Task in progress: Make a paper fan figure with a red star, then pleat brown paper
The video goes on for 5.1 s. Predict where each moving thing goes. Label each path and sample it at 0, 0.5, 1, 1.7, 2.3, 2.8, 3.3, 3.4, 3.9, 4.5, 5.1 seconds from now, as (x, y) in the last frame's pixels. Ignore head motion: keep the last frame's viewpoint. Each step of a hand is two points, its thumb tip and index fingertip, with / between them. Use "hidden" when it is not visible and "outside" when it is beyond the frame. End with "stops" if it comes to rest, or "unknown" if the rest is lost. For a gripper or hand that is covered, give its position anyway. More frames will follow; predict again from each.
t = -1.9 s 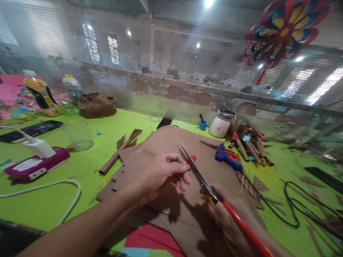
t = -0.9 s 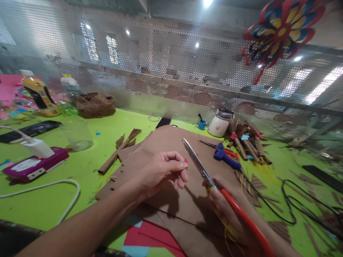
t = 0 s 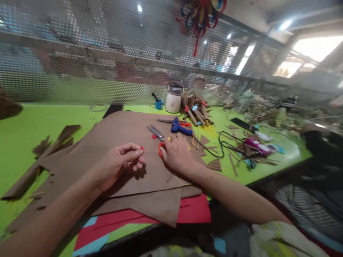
red paper star: (142, 148) (149, 161) (150, 165) (148, 164) (151, 163) (150, 157) (149, 156) (149, 156) (148, 158) stops
left hand: (145, 153)/(142, 154) (152, 165)/(150, 168) (149, 167)/(149, 169) (149, 163)/(151, 170) (150, 166)/(152, 168) (151, 161)/(151, 163) (150, 159)/(149, 161) (149, 159)/(148, 162) (149, 160)/(147, 160) (146, 161)/(146, 155) (147, 161)/(145, 157)
right hand: (162, 148)/(166, 144) (153, 163)/(147, 160) (151, 167)/(148, 164) (152, 163)/(151, 161) (153, 164)/(151, 162) (154, 160)/(151, 158) (152, 163)/(151, 160) (152, 163)/(151, 160) (151, 161)/(152, 165) (152, 167)/(151, 165) (153, 167)/(151, 168)

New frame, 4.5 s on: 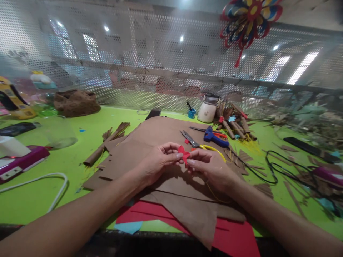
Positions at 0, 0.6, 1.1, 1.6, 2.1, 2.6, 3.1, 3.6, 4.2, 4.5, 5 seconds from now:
red paper star: (184, 155) (185, 154) (185, 155) (188, 157) (186, 160) (187, 159) (185, 161) (184, 166) (182, 167) (180, 173) (181, 172)
brown pleated paper fan figure: (107, 143) (107, 143) (107, 143) (107, 143) (107, 143) (107, 143) (107, 143) (107, 143) (107, 143) (107, 143) (97, 142)
left hand: (184, 155)/(182, 151) (184, 155)/(183, 152) (185, 157)/(183, 153) (188, 157)/(185, 159) (191, 161)/(188, 166) (187, 158)/(185, 161) (185, 157)/(185, 162) (189, 162)/(184, 165) (151, 124)/(151, 130) (103, 142)/(91, 150) (101, 143)/(88, 148)
right hand: (189, 162)/(187, 161) (190, 163)/(187, 165) (189, 164)/(187, 166) (187, 162)/(186, 161) (188, 161)/(188, 164) (193, 151)/(190, 160) (189, 158)/(189, 163) (185, 162)/(186, 169) (183, 165)/(185, 173) (182, 170)/(183, 180) (183, 170)/(183, 180)

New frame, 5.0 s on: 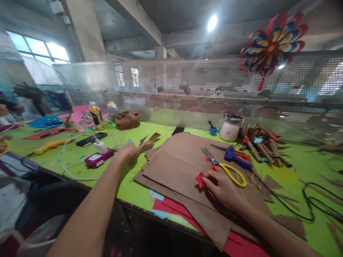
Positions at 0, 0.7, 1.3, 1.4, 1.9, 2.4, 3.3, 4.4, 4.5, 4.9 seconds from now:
red paper star: (201, 179) (202, 177) (210, 163) (209, 161) (205, 160) (199, 161) (194, 155) (194, 160) (195, 160) (198, 162)
brown pleated paper fan figure: (141, 148) (189, 123) (204, 145) (206, 146) (203, 146) (199, 143) (190, 140) (192, 141) (193, 140) (197, 142)
blue hot glue gun: (234, 157) (234, 157) (234, 157) (234, 157) (234, 157) (234, 157) (233, 152) (226, 145) (222, 147) (219, 149)
left hand: (145, 149)/(138, 152) (186, 134)/(186, 136) (204, 157)/(204, 157) (205, 157)/(204, 160) (206, 157)/(207, 158) (205, 157)/(203, 155) (198, 151)/(196, 152) (197, 153)/(195, 155) (199, 154)/(197, 155) (202, 156)/(201, 156)
right hand: (203, 178)/(203, 186) (204, 174)/(205, 182) (212, 162)/(211, 168) (211, 162)/(209, 167) (206, 162)/(207, 167) (215, 156)/(213, 161) (242, 151)/(239, 155) (226, 150)/(220, 154) (222, 153)/(216, 158) (220, 154)/(218, 165)

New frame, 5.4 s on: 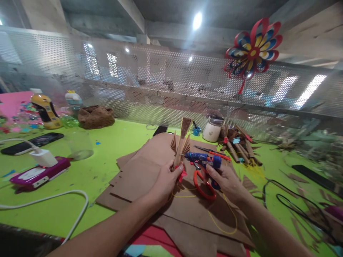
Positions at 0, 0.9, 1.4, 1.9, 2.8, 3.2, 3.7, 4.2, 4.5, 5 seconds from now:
right hand: (206, 167)/(205, 181) (204, 170)/(206, 182) (203, 170)/(200, 175) (204, 171)/(203, 175) (204, 168)/(202, 175) (204, 169)/(204, 173) (204, 171)/(202, 168) unknown

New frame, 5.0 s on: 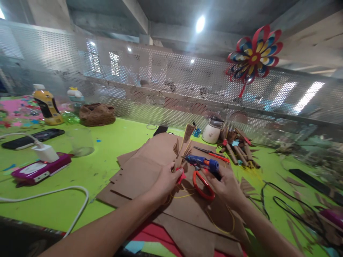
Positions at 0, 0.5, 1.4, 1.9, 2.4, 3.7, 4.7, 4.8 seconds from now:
red paper star: (182, 177) (182, 177) (178, 167) (180, 171) (181, 173) (187, 172) (192, 167) (191, 168)
brown pleated paper fan figure: (183, 151) (183, 151) (175, 144) (179, 147) (182, 148) (180, 147) (186, 149) (183, 147)
blue hot glue gun: (204, 163) (204, 161) (215, 154) (216, 152) (220, 157) (224, 157) stops
left hand: (186, 169)/(186, 168) (187, 169)/(186, 167) (182, 160)/(179, 162) (185, 163)/(183, 164) (185, 166)/(184, 166) (188, 172)/(183, 164) (190, 169)/(190, 167) (190, 170)/(188, 165)
right hand: (204, 172)/(201, 167) (204, 171)/(202, 169) (218, 155)/(211, 157) (218, 150)/(214, 153) (224, 153)/(228, 162) (189, 171)/(190, 175) (193, 168)/(191, 170) (192, 169)/(190, 173)

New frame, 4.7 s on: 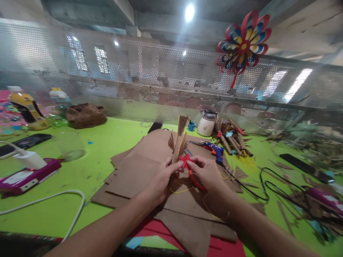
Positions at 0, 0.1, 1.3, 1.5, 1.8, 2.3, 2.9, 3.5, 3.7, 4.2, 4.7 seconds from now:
red paper star: (185, 162) (184, 163) (185, 166) (186, 165) (185, 163) (184, 160) (187, 155) (186, 157) stops
brown pleated paper fan figure: (178, 144) (176, 142) (180, 141) (178, 139) (176, 138) (183, 145) (190, 148) stops
left hand: (184, 163)/(184, 162) (184, 165)/(182, 160) (182, 166)/(184, 158) (186, 167)/(183, 156) (185, 166)/(180, 154) (177, 159)/(185, 167) (186, 162)/(190, 167) (187, 163)/(189, 170) (187, 162)/(189, 168) (187, 164)/(187, 170) (186, 163)/(186, 170)
right hand: (187, 162)/(185, 165) (185, 164)/(184, 168) (191, 169)/(190, 167) (191, 168)/(187, 166) (187, 167)/(187, 167) (189, 162)/(186, 163) (190, 157)/(189, 161) (189, 157)/(191, 164) (188, 157)/(191, 165) (187, 157)/(191, 166) (187, 158)/(192, 170)

